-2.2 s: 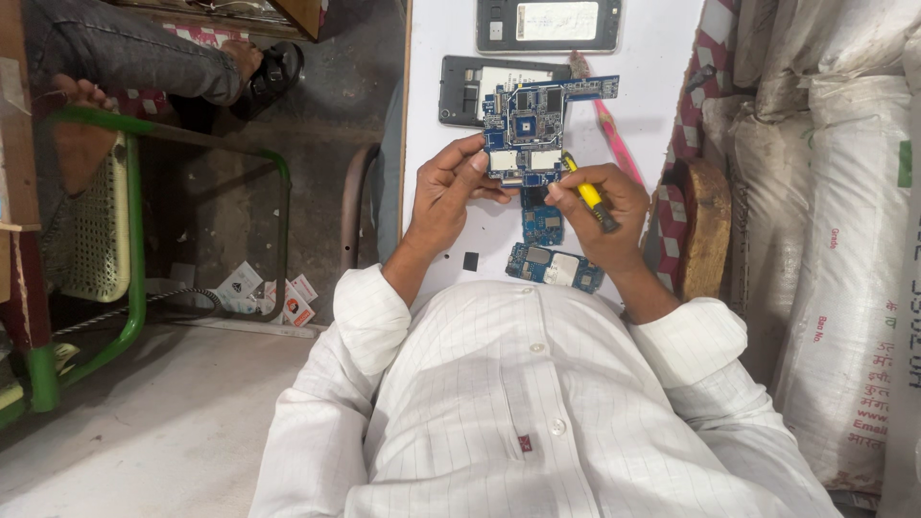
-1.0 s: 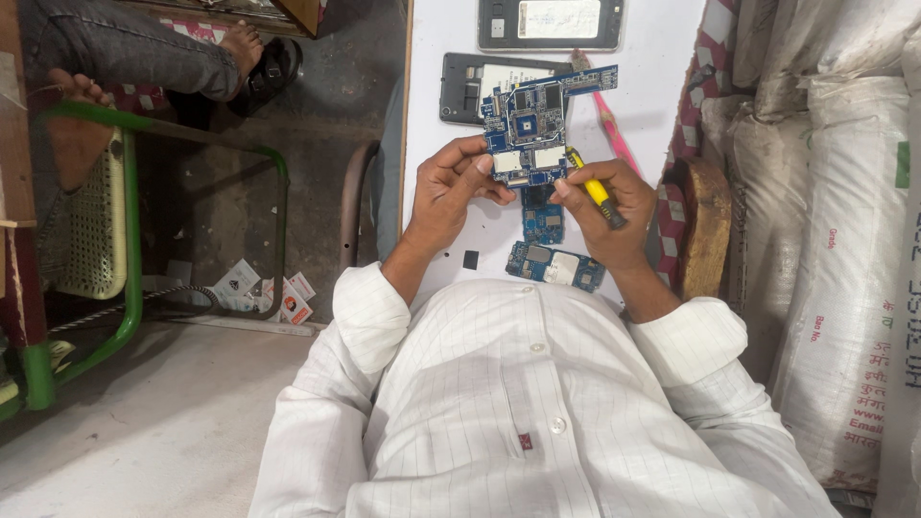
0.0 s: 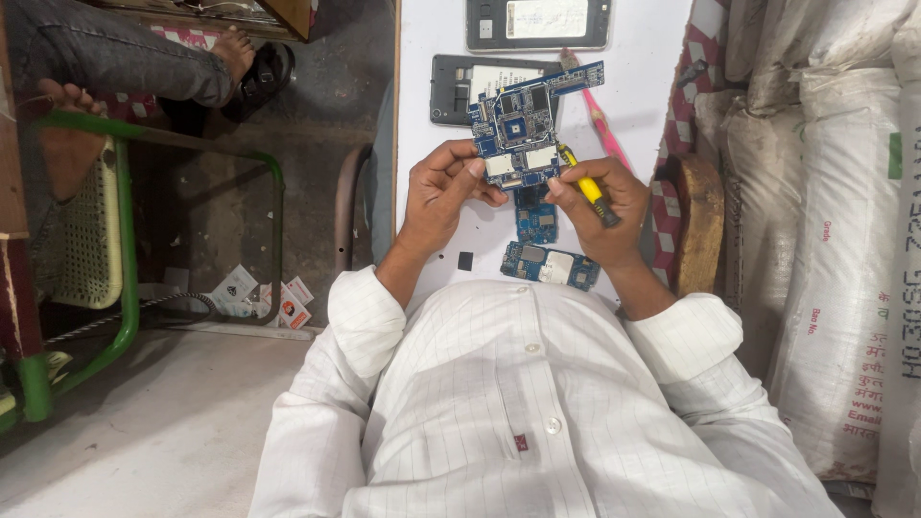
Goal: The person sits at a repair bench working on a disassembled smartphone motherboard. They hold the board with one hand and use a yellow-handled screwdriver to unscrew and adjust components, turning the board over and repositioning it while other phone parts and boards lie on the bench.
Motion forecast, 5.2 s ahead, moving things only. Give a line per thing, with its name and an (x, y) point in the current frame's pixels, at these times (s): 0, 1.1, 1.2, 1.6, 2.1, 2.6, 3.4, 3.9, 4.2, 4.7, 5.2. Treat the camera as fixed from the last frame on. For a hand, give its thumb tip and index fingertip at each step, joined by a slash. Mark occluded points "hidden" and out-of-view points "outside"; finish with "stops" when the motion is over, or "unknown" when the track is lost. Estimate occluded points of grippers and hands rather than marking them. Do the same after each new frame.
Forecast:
large blue L-shaped motherboard: (517, 131) (523, 151) (523, 151) (515, 146) (522, 161) (520, 152) (531, 167) (523, 162) (528, 167) (517, 149) (521, 151)
yellow-handled screwdriver: (589, 189) (580, 192) (580, 192) (575, 189) (581, 188) (601, 193) (566, 207) (568, 210) (568, 205) (584, 201) (582, 194)
left hand: (477, 163)/(492, 151) (482, 167)/(496, 155) (480, 165)/(494, 153) (474, 160)/(489, 144) (483, 169)/(495, 153) (482, 165)/(490, 149) (496, 175)/(504, 159) (490, 173)/(499, 158) (495, 176)/(501, 158) (483, 167)/(489, 148) (487, 168)/(493, 149)
right hand: (558, 185)/(567, 176) (548, 187)/(557, 186) (551, 186)/(557, 186) (553, 189)/(550, 184) (554, 186)/(556, 182) (578, 190)/(576, 173) (549, 204)/(561, 186) (550, 205)/(557, 187) (550, 202)/(558, 182) (568, 197)/(569, 190) (568, 186)/(565, 190)

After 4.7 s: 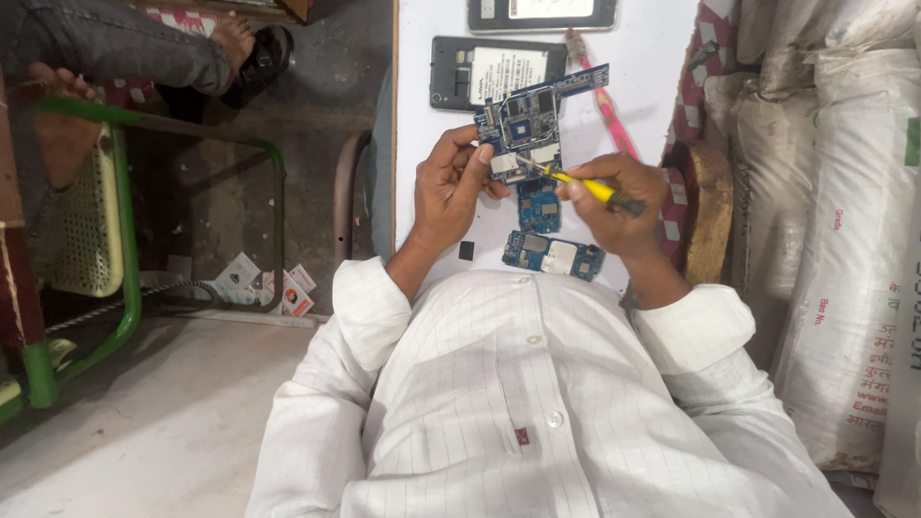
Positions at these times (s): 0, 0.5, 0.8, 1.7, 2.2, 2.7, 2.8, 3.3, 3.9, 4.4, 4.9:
large blue L-shaped motherboard: (521, 132) (525, 135) (514, 131) (532, 138) (528, 140) (529, 141) (529, 141) (529, 141) (548, 125) (548, 125) (555, 118)
yellow-handled screwdriver: (590, 187) (588, 180) (614, 171) (593, 172) (587, 180) (587, 181) (587, 181) (587, 181) (609, 163) (608, 163) (613, 158)
left hand: (486, 151)/(492, 132) (490, 153)/(496, 133) (478, 149)/(487, 128) (510, 178)/(502, 128) (515, 185)/(497, 128) (516, 184)/(499, 130) (515, 184)/(498, 130) (516, 184)/(498, 130) (495, 164)/(504, 129) (499, 168)/(500, 146) (512, 178)/(510, 138)
right hand: (574, 183)/(575, 175) (574, 171)/(570, 176) (597, 164)/(593, 171) (560, 170)/(573, 163) (552, 177)/(568, 173) (552, 179)/(568, 175) (551, 179)/(568, 175) (552, 179)/(568, 175) (572, 160)/(590, 155) (570, 161)/(590, 154) (576, 155)/(594, 150)

